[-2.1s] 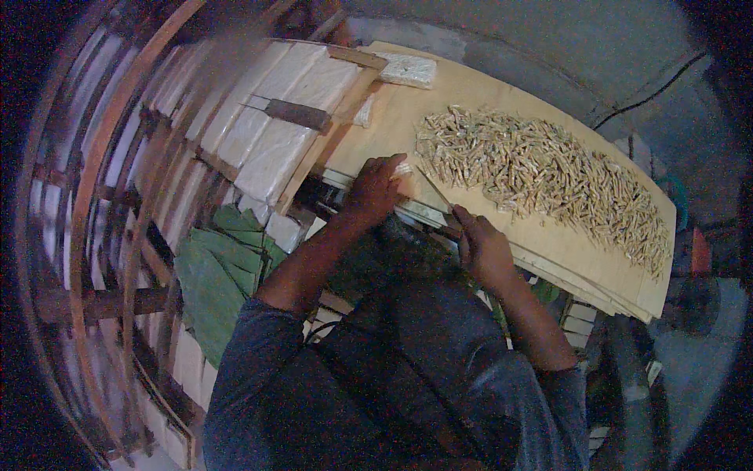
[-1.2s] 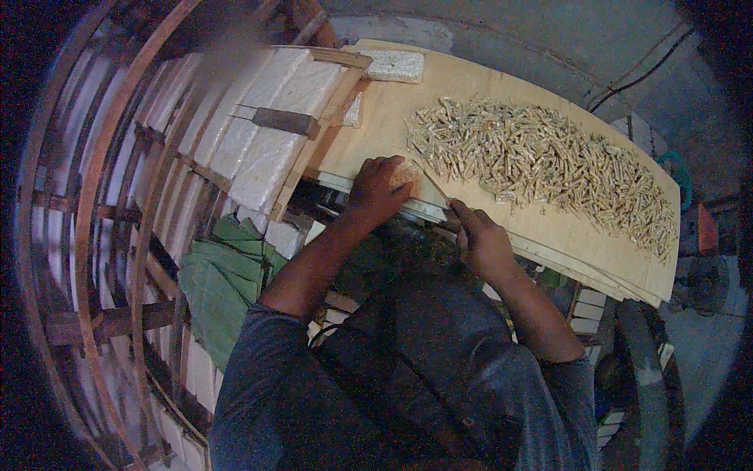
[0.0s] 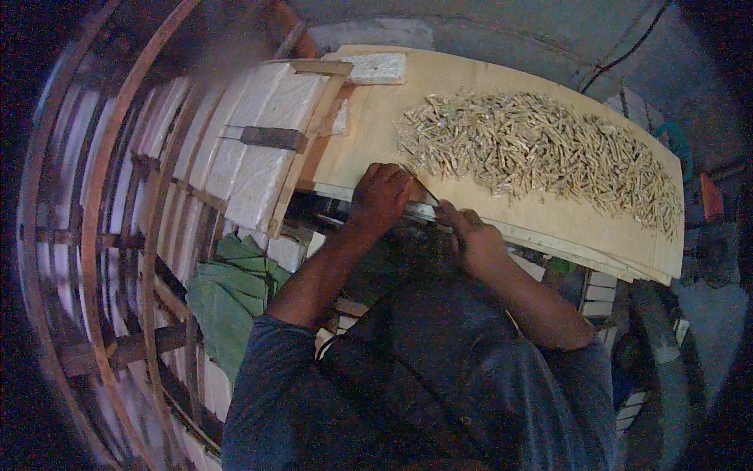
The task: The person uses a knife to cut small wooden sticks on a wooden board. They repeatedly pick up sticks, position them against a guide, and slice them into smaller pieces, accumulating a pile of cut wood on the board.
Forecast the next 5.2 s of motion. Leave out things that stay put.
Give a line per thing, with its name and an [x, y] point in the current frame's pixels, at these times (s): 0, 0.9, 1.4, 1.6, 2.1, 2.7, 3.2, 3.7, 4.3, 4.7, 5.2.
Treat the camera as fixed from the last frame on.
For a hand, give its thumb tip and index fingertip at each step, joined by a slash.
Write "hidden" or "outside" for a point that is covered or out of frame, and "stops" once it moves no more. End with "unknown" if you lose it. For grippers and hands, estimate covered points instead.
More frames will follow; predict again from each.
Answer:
knife with black and yellow handle: [433, 198] [430, 199] [430, 201] [408, 182] [409, 187] [431, 210] [429, 206] [419, 202] [406, 192] [440, 161] [403, 182]
small pale slab: [409, 186] [407, 186] [408, 188] [402, 187] [400, 188] [405, 192] [405, 191] [404, 192] [393, 192] [397, 188] [399, 188]
left hand: [405, 189]/[405, 179] [401, 190]/[400, 180] [402, 194]/[403, 184] [401, 194]/[400, 183] [395, 193]/[396, 183] [398, 200]/[399, 190] [395, 197]/[396, 186] [395, 200]/[394, 190] [392, 199]/[391, 190] [395, 197]/[393, 183] [396, 195]/[396, 184]
right hand: [453, 237]/[443, 202] [453, 239]/[443, 203] [453, 243]/[444, 206] [436, 228]/[423, 189] [437, 229]/[422, 194] [454, 248]/[444, 214] [452, 247]/[441, 211] [447, 243]/[435, 204] [433, 233]/[418, 202] [457, 202]/[452, 170] [430, 221]/[417, 188]

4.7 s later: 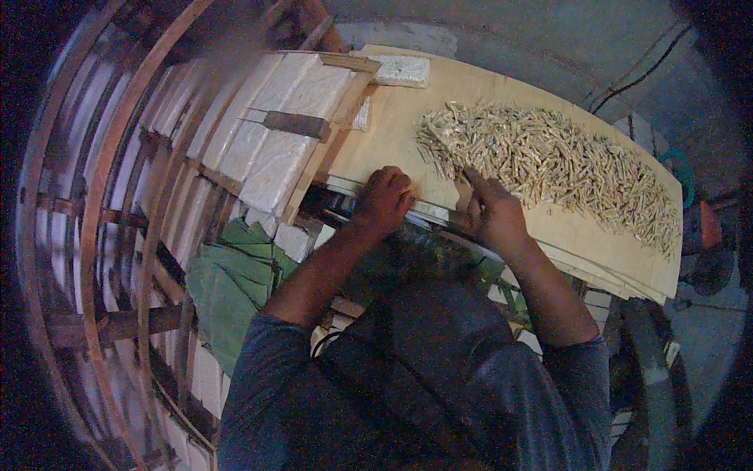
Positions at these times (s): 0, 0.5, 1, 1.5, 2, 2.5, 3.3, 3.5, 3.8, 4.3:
knife with black and yellow handle: [455, 166] [417, 183] [418, 188] [426, 199] [430, 205] [436, 206] [432, 206] stops
right hand: [469, 207]/[466, 175] [440, 224]/[430, 190] [443, 229]/[431, 194] [454, 238]/[439, 203] [458, 253]/[447, 214] [455, 247]/[443, 207] [455, 251]/[445, 214] [448, 239]/[440, 202] [454, 247]/[444, 214] [446, 245]/[434, 210]

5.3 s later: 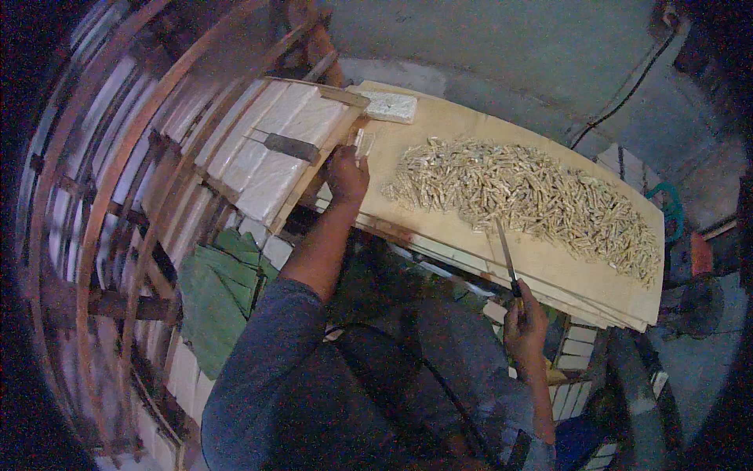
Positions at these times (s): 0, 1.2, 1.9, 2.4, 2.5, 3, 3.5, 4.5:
knife with black and yellow handle: [511, 268] [544, 280] [426, 187] [453, 214] [452, 224] [444, 228] stops
stack of pale slices: [362, 145] [360, 144] [357, 192] [374, 193] [378, 195] [380, 190] stops
left hand: [363, 159]/[351, 148] [363, 150]/[351, 131] [355, 199]/[350, 189] [374, 199]/[366, 180] [381, 204]/[374, 180] stops
right hand: [517, 306]/[518, 283] [543, 317]/[550, 294] [438, 212]/[439, 197] [466, 242]/[469, 227] [461, 253]/[466, 237] [460, 258]/[460, 241] [457, 257]/[456, 241] [460, 263]/[459, 242]

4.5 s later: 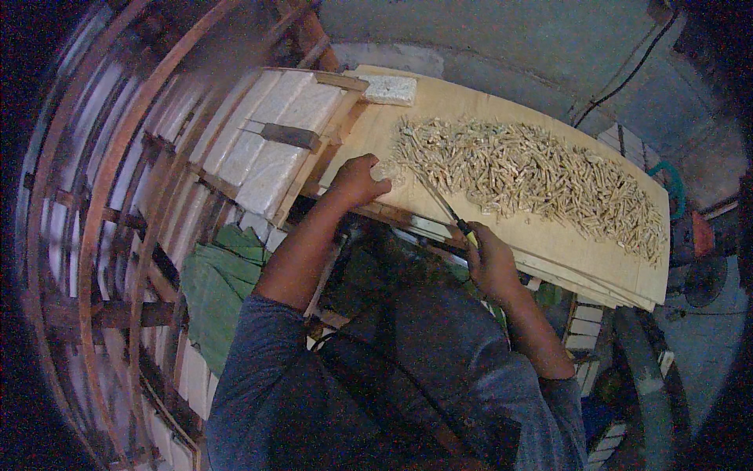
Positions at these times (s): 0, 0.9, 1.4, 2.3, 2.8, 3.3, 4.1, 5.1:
knife with black and yellow handle: [452, 213] [445, 209] [424, 199] [417, 203] [419, 210] [425, 219] [417, 216] [425, 211]
stack of pale slices: [387, 173] [352, 167] stops
left hand: [387, 185]/[373, 163] [404, 204]/[397, 181] [407, 209]/[409, 197] [402, 206]/[401, 199] [398, 208]/[398, 202] [397, 209]/[397, 200] [394, 213]/[395, 203] [393, 214]/[395, 203]
right hand: [470, 246]/[468, 225] [467, 241]/[464, 215] [439, 237]/[434, 204] [434, 241]/[428, 209] [437, 248]/[432, 218] [447, 257]/[440, 227] [440, 258]/[430, 223] [446, 249]/[438, 217]

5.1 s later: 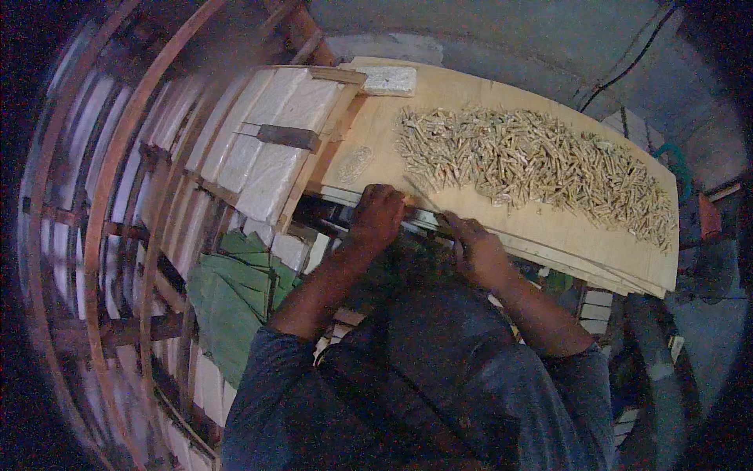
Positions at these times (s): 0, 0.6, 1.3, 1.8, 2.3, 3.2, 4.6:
knife with black and yellow handle: [433, 206] [427, 205] [418, 196] [410, 195] [411, 201] [417, 212] [455, 197]
left hand: [400, 209]/[402, 198] [405, 200]/[403, 192] [402, 204]/[400, 195] [397, 204]/[397, 194] [398, 204]/[397, 195] [391, 207]/[393, 197] [368, 167]/[354, 142]
right hand: [456, 244]/[447, 211] [448, 245]/[440, 211] [441, 237]/[429, 201] [435, 236]/[427, 203] [441, 243]/[426, 210] [444, 251]/[429, 215] [481, 217]/[476, 204]

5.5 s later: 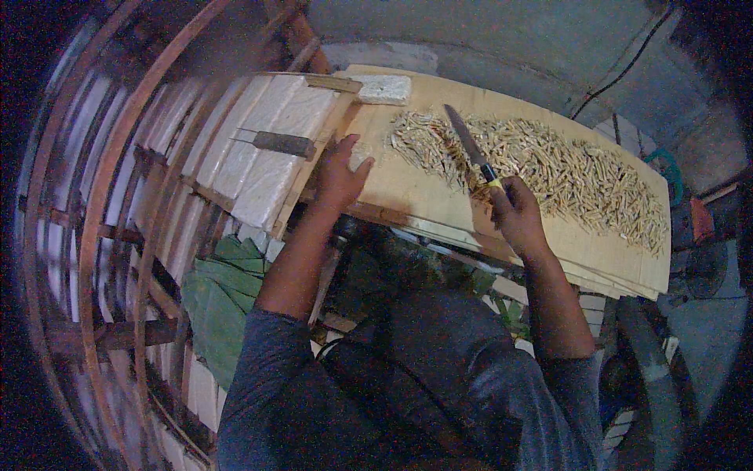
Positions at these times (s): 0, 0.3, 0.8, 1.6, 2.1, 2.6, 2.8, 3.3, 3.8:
knife with black and yellow handle: [478, 159] [477, 195] [451, 218] [435, 202] [427, 202] [428, 208] [442, 214] [433, 210] [421, 205]
small pale slice bundle: hidden [414, 194] [417, 193] [423, 204] [420, 205] [417, 206] [423, 208] [419, 208] [413, 208]
left hand: [372, 164]/[356, 137] [419, 206]/[412, 178] [416, 209]/[411, 184] [416, 209]/[416, 200] [414, 212]/[416, 202] [411, 211]/[412, 202] [414, 212]/[414, 203] [412, 214]/[413, 205] [406, 217]/[408, 209]
right hand: [491, 192]/[493, 194] [491, 231]/[494, 218] [467, 253]/[464, 224] [455, 247]/[447, 209] [448, 246]/[442, 210] [451, 251]/[444, 214] [459, 256]/[453, 217] [454, 251]/[445, 212] [448, 247]/[441, 213]

